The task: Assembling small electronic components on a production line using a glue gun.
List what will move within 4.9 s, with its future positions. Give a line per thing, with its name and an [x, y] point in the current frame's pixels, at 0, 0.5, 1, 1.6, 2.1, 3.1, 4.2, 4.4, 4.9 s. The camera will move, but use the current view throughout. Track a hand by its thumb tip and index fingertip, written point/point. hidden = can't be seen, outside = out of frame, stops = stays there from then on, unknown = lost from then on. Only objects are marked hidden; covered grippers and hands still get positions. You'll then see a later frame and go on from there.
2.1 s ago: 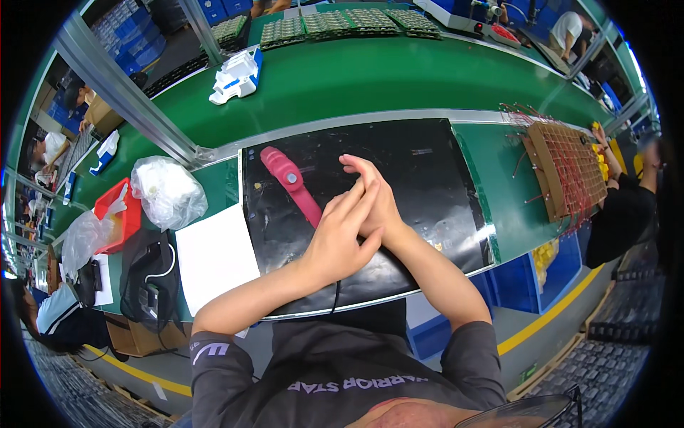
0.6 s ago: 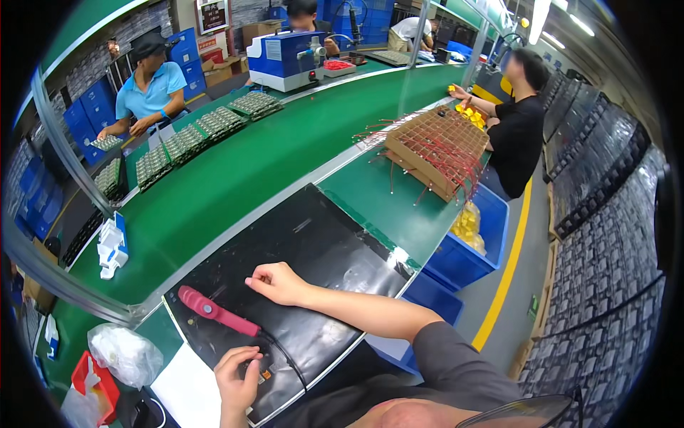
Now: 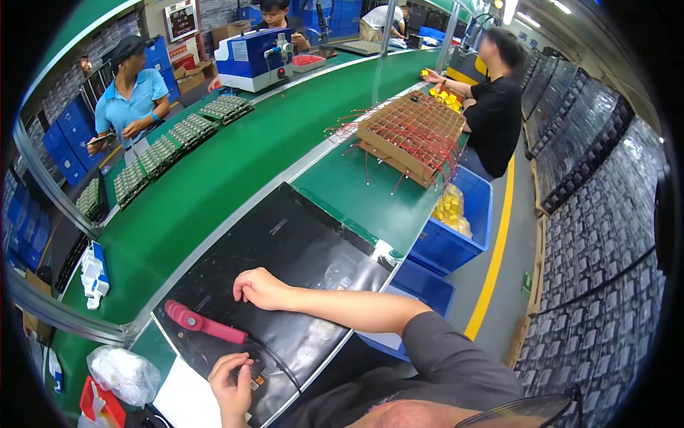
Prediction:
left hand: [246, 366]/[245, 358] [247, 366]/[247, 359] [248, 366]/[248, 358] [248, 365]/[247, 359] [249, 366]/[249, 360] [258, 367]/[256, 360] [261, 362]/[259, 355] [265, 365]/[264, 357] [288, 378]/[286, 365]
right hand: [246, 288]/[237, 295] [247, 291]/[240, 299] [248, 291]/[238, 297] [247, 291]/[238, 298] [246, 290]/[237, 297] [250, 287]/[236, 289] [250, 283]/[241, 283] [251, 282]/[241, 280] [251, 279]/[242, 277]

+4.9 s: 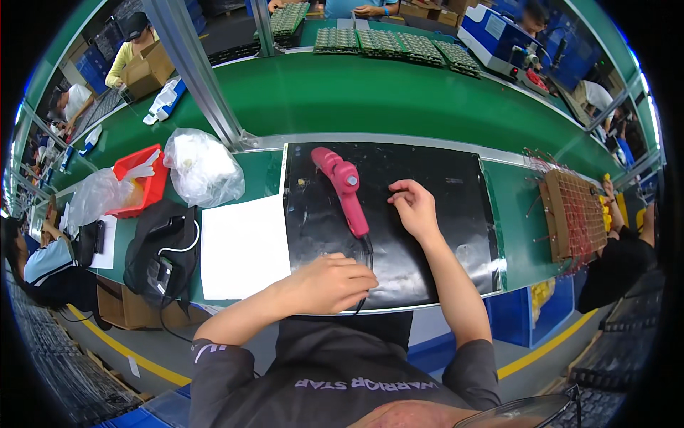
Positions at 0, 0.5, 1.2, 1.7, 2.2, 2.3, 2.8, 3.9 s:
left hand: [363, 296]/[373, 284] [426, 314]/[451, 301] [432, 301]/[453, 293] [433, 302]/[451, 294] [410, 319]/[433, 308] [401, 325]/[426, 310] [342, 255]/[345, 251] [341, 252]/[343, 248]

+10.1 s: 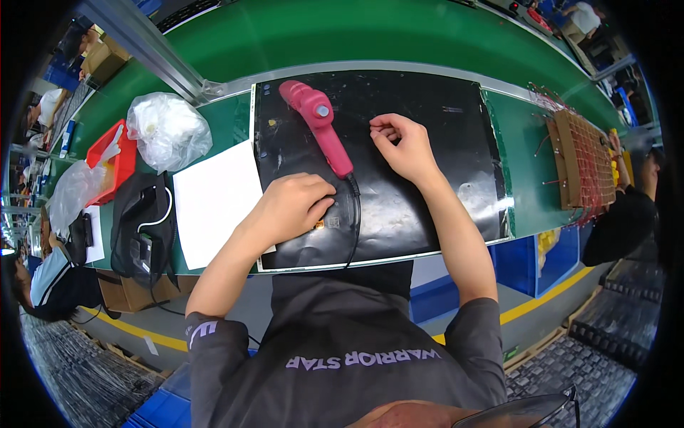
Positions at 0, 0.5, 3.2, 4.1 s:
left hand: [329, 202]/[329, 194] [321, 270]/[331, 259] [281, 270]/[282, 257] [303, 253]/[300, 236]

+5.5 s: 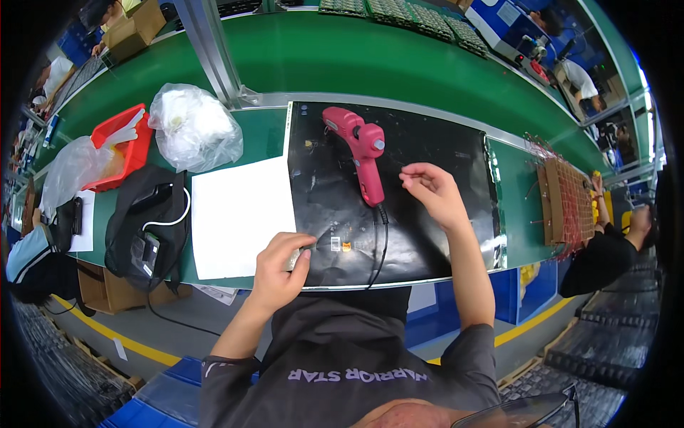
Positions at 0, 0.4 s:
right hand: [406, 183]/[403, 172] [425, 326]/[417, 313]

